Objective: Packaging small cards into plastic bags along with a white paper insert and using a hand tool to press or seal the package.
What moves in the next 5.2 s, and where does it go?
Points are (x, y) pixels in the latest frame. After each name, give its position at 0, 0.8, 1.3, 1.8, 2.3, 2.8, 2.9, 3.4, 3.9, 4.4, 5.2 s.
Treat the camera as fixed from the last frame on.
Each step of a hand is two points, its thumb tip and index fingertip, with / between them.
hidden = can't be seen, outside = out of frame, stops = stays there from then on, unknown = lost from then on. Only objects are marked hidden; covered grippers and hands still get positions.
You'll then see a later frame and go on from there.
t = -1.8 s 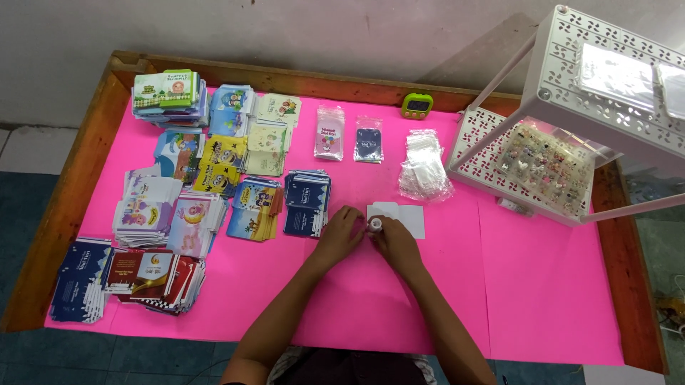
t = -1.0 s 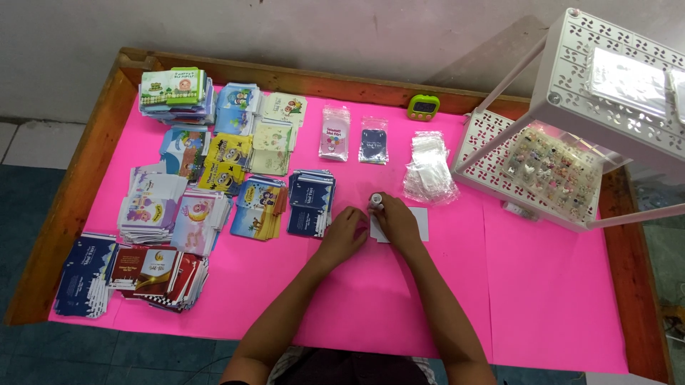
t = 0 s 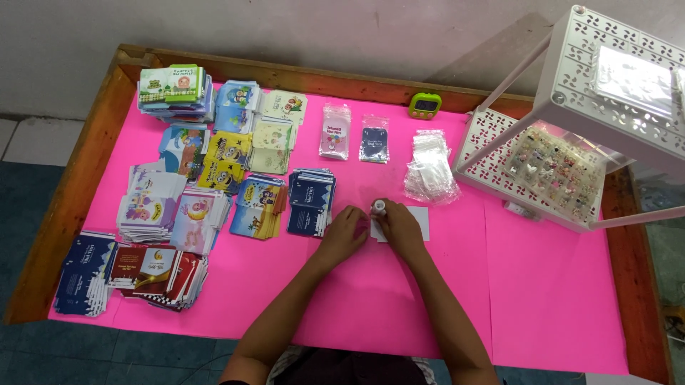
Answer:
white glue stick: (379, 206) (382, 231) (390, 234) (407, 236) (390, 237) (397, 236) (390, 237) (404, 235) (398, 238) (386, 238) (385, 233)
right hand: (377, 216)/(377, 204) (380, 237)/(379, 230) (388, 242)/(385, 234) (402, 243)/(400, 232) (387, 245)/(386, 235) (392, 245)/(391, 233) (387, 244)/(385, 235) (398, 242)/(399, 232) (394, 245)/(393, 235) (382, 245)/(381, 235) (384, 241)/(381, 232)

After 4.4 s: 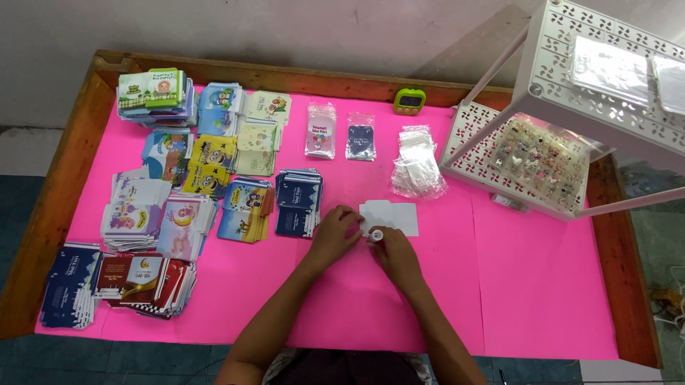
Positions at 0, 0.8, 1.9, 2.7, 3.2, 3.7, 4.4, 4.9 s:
white glue stick: (376, 235) (375, 230) (368, 201) (366, 199) (369, 227) (367, 231) (367, 231) (385, 232)
right hand: (372, 242)/(370, 233) (373, 239)/(370, 230) (366, 212)/(369, 202) (364, 208)/(366, 199) (369, 234)/(366, 227) (367, 238)/(366, 231) (366, 240)/(364, 230) (376, 237)/(378, 227)

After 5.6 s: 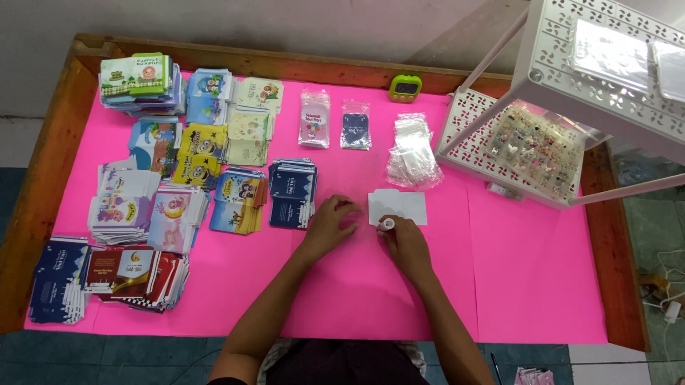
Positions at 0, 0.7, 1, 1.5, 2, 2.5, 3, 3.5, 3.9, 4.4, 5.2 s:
white glue stick: (386, 225) (393, 221) (390, 222) (394, 223) (426, 213) (430, 206) (432, 225) (434, 212) (433, 214) (434, 205) (438, 205)
left hand: (355, 223)/(359, 210) (364, 230)/(369, 224) (361, 228)/(367, 224) (361, 229)/(374, 225) (362, 229)/(374, 227) (362, 229)/(374, 228) (365, 232)/(371, 228) (376, 238)/(384, 226) (395, 225)/(395, 217) (405, 223)/(412, 213) (406, 222)/(413, 214)
right hand: (380, 231)/(381, 221) (389, 228)/(391, 219) (385, 230)/(387, 220) (386, 230)/(390, 221) (417, 221)/(423, 211) (421, 215)/(432, 203) (422, 230)/(427, 221) (427, 221)/(431, 210) (425, 222)/(430, 212) (424, 211)/(430, 201) (426, 211)/(434, 201)

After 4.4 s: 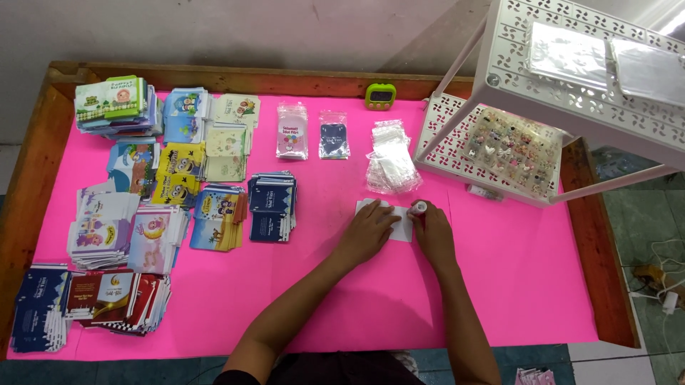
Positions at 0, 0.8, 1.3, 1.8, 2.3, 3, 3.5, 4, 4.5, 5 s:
white glue stick: (418, 209) (422, 209) (419, 228) (421, 208) (375, 215) (363, 212) (363, 211) (363, 214) (364, 210) (363, 216)
left hand: (391, 228)/(397, 218) (392, 227)/(398, 219) (391, 228)/(399, 220) (383, 232)/(386, 216) (364, 245)/(362, 232) (359, 244)/(357, 241) stops
right hand: (409, 215)/(415, 205) (411, 215)/(419, 204) (412, 236)/(417, 224) (412, 215)/(416, 205) (370, 220)/(368, 209) (359, 221)/(363, 211) (358, 220)/(362, 208) (358, 223)/(359, 213) (361, 219)/(364, 208) (358, 223)/(360, 215)

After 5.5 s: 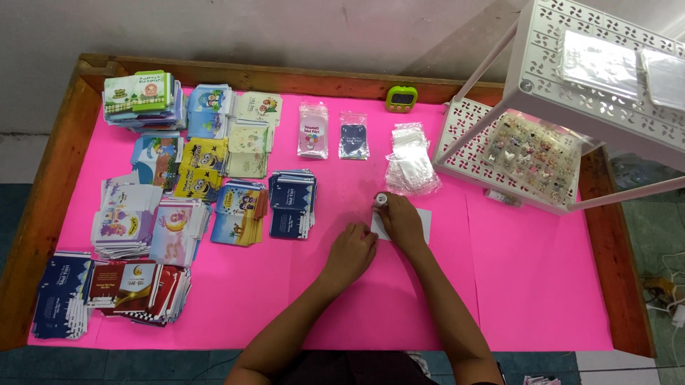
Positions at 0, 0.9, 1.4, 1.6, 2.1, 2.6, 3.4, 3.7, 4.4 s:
white glue stick: (381, 200) (385, 232) (406, 236) (388, 234) (402, 230) (407, 223) (402, 219) (382, 218) (385, 213)
left hand: (373, 241)/(373, 237) (363, 236)/(371, 231) (368, 238)/(371, 236) (368, 237)/(372, 236) (377, 235)/(370, 215) (384, 240)/(381, 217) (376, 240)/(377, 232) stops
right hand: (376, 210)/(380, 197) (385, 238)/(381, 230) (401, 244)/(400, 234) (386, 242)/(384, 231) (391, 236)/(392, 225) (394, 231)/(395, 224) (390, 223)/(392, 216) (379, 224)/(380, 217) (380, 220)/(384, 211)

